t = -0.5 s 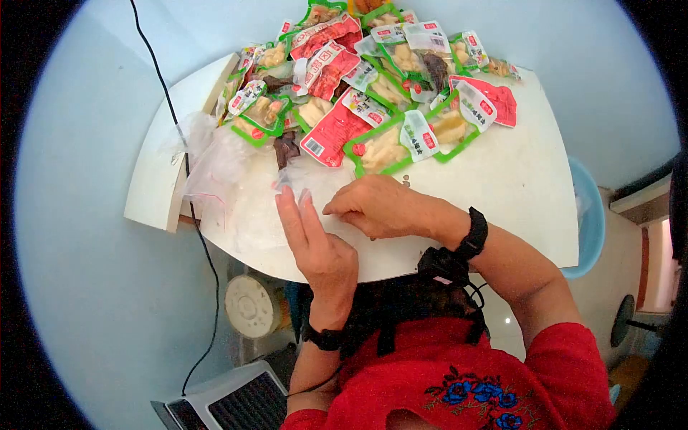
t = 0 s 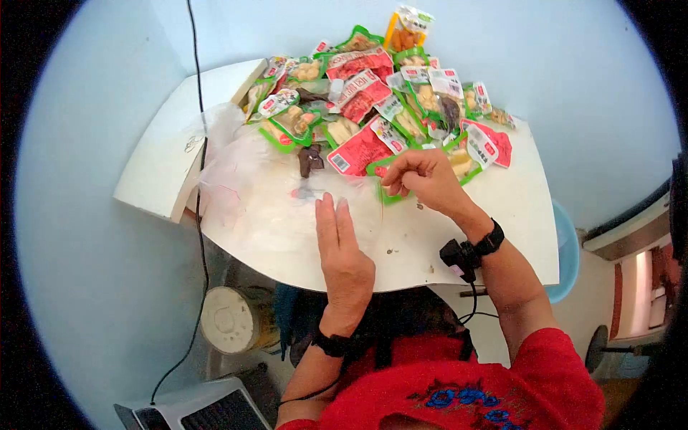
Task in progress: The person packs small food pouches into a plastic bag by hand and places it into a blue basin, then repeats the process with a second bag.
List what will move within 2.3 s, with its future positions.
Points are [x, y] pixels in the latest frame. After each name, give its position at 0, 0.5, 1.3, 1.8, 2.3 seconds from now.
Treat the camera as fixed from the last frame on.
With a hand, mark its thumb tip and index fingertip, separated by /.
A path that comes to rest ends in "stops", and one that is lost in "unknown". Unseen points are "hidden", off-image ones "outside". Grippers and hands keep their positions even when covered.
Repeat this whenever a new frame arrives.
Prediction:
green-edged food pouch with white label: [289, 116] [289, 116] [306, 104] [459, 211] [474, 222]
clear plastic bag: [342, 206] [335, 200] [338, 200] [345, 207] [356, 234]
left hand: [347, 242]/[342, 202] [347, 244]/[340, 204] [348, 239]/[344, 203] [347, 246]/[349, 203] [366, 265]/[361, 228]
right hand: [402, 180]/[386, 182] [347, 122]/[338, 116] [322, 92]/[319, 79] [486, 221]/[483, 213] [486, 238]/[496, 203]

